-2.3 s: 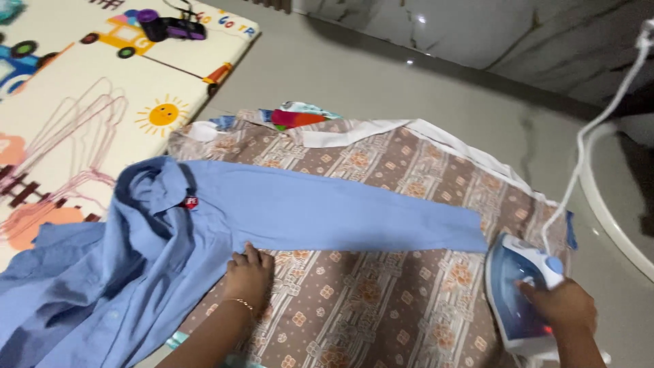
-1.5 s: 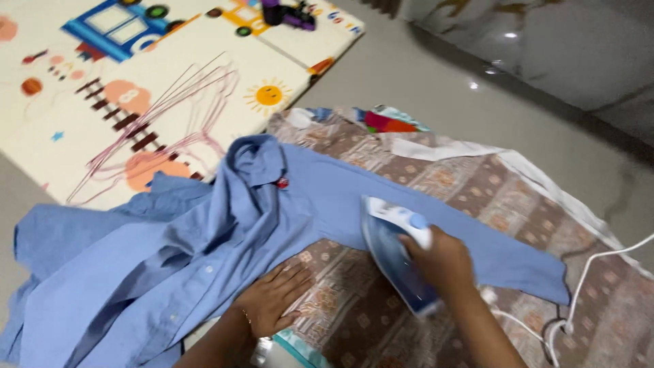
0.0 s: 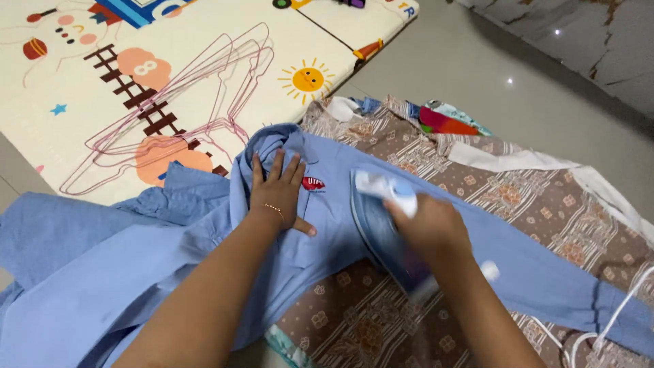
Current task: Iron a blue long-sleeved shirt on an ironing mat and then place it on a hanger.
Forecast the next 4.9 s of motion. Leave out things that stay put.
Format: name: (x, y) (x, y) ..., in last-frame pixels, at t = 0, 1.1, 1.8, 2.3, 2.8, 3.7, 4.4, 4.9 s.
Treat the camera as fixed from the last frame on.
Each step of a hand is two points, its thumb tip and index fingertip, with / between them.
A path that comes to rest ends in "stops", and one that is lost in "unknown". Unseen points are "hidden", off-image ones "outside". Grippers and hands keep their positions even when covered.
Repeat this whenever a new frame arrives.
blue and white iron: (393, 230) (482, 251) (438, 235) (422, 212) (409, 188) (384, 210) (538, 285) (635, 319)
right hand: (385, 202)/(411, 206) (487, 214)/(512, 241) (438, 206)/(462, 222) (415, 187)/(439, 188) (399, 162)/(424, 180) (380, 179)/(405, 183) (558, 252)/(581, 282) outside/(653, 366)

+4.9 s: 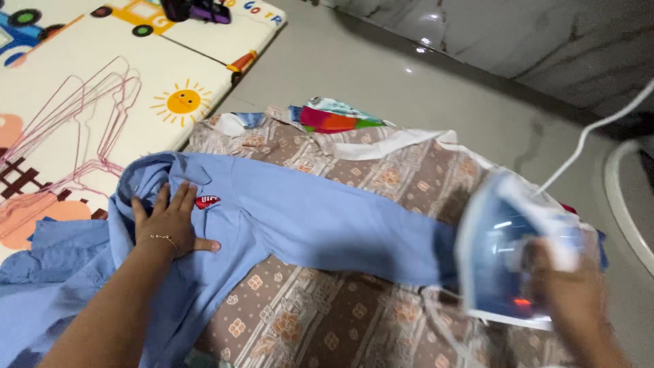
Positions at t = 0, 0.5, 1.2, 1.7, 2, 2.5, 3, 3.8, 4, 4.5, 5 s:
blue long-sleeved shirt: (204, 240) (215, 220) (343, 235) (343, 235) (343, 235) (343, 235) (343, 235) (273, 221) (275, 222) (264, 220) (258, 224)
blue and white iron: (516, 250) (512, 289) (506, 333) (520, 279) (525, 261) (559, 287) (512, 285) (476, 270) (472, 248) (450, 231) (390, 217)
left hand: (220, 252)/(192, 186) (217, 222)/(216, 186) (334, 232)/(336, 214) (368, 174)/(365, 151) (368, 164)/(354, 149) (363, 153)/(358, 145) (365, 141)/(362, 133) (273, 179)/(268, 178) (269, 173)/(265, 173) (268, 168)/(265, 175) (268, 166)/(256, 178)

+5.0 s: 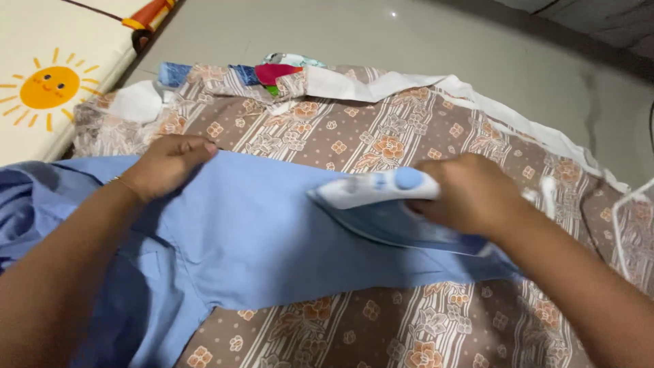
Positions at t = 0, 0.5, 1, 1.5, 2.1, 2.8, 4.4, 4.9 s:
blue long-sleeved shirt: (199, 245) (201, 247) (197, 251) (194, 253) (217, 237) (100, 319) hidden hidden
blue and white iron: (393, 210) (475, 256) (501, 234) (412, 211) (499, 261) outside hidden hidden
left hand: (215, 151)/(203, 169) (211, 152)/(198, 170) (219, 158)/(215, 171) (218, 154)/(209, 169) (230, 148)/(220, 163) (102, 179)/(99, 168) unknown
right hand: (411, 208)/(418, 193) (507, 262)/(512, 242) (512, 220)/(531, 212) (422, 200)/(442, 185) (511, 236)/(554, 258) outside unknown

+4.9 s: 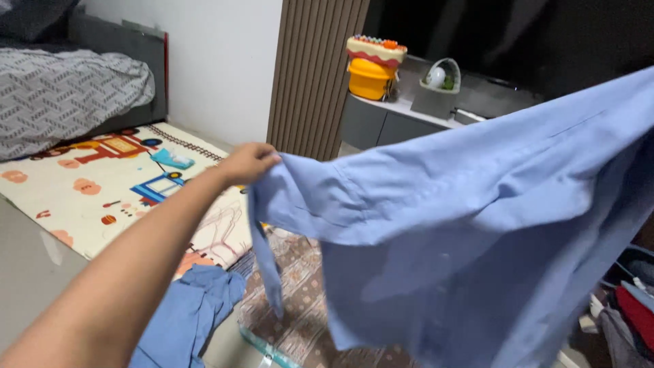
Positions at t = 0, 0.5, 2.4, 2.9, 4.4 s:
blue long-sleeved shirt: (460, 235) (374, 199) (357, 221) (323, 278) (305, 252)
left hand: (278, 160)/(274, 163) (205, 105)/(200, 112) (235, 162)/(232, 165) (227, 290)/(237, 291) (182, 282)/(180, 279)

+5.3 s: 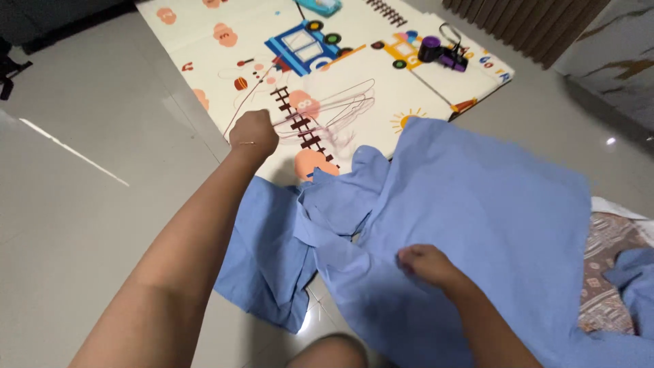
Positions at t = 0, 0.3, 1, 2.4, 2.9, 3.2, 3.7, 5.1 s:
blue long-sleeved shirt: (480, 230) (480, 230) (480, 230) (497, 230) outside hidden hidden outside
pink wire hanger: (307, 110) (323, 97) (541, 187) (626, 237) hidden hidden hidden hidden
left hand: (265, 129)/(267, 122) (270, 131)/(275, 132) (519, 240)/(521, 238) (500, 257)/(485, 260) unknown
right hand: (401, 256)/(399, 264) (405, 236)/(399, 229) (515, 286)/(517, 245) (567, 323)/(555, 331) outside unknown

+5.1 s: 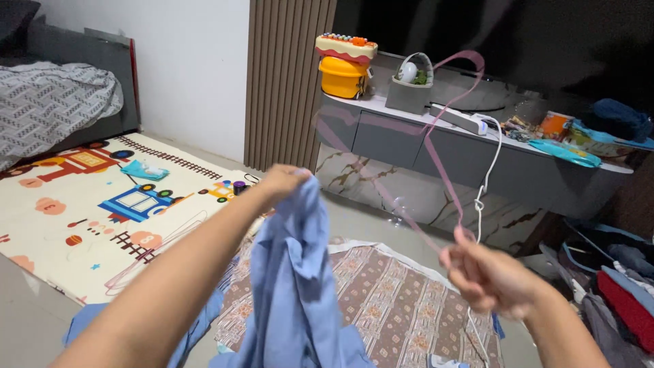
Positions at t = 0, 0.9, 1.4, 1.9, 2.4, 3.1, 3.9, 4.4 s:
blue long-sleeved shirt: (291, 286) (310, 243) (309, 260) (305, 268) (314, 272) (358, 276) (367, 243) (369, 223)
pink wire hanger: (409, 164) (374, 172) (394, 197) (370, 169) (325, 183) (315, 196) (391, 136) (427, 62)
left hand: (310, 174)/(308, 180) (373, 134)/(374, 129) (367, 191)/(351, 174) (355, 155)/(353, 156) (321, 159)/(313, 169) (330, 202)/(338, 198) (379, 97)/(385, 89) (432, 0)/outside
right hand: (460, 228)/(451, 269) (394, 243)/(388, 276) (446, 259)/(437, 286) (396, 245)/(391, 254) (415, 221)/(414, 221) (465, 180)/(464, 174) (447, 150)/(450, 121) (505, 141)/(488, 143)

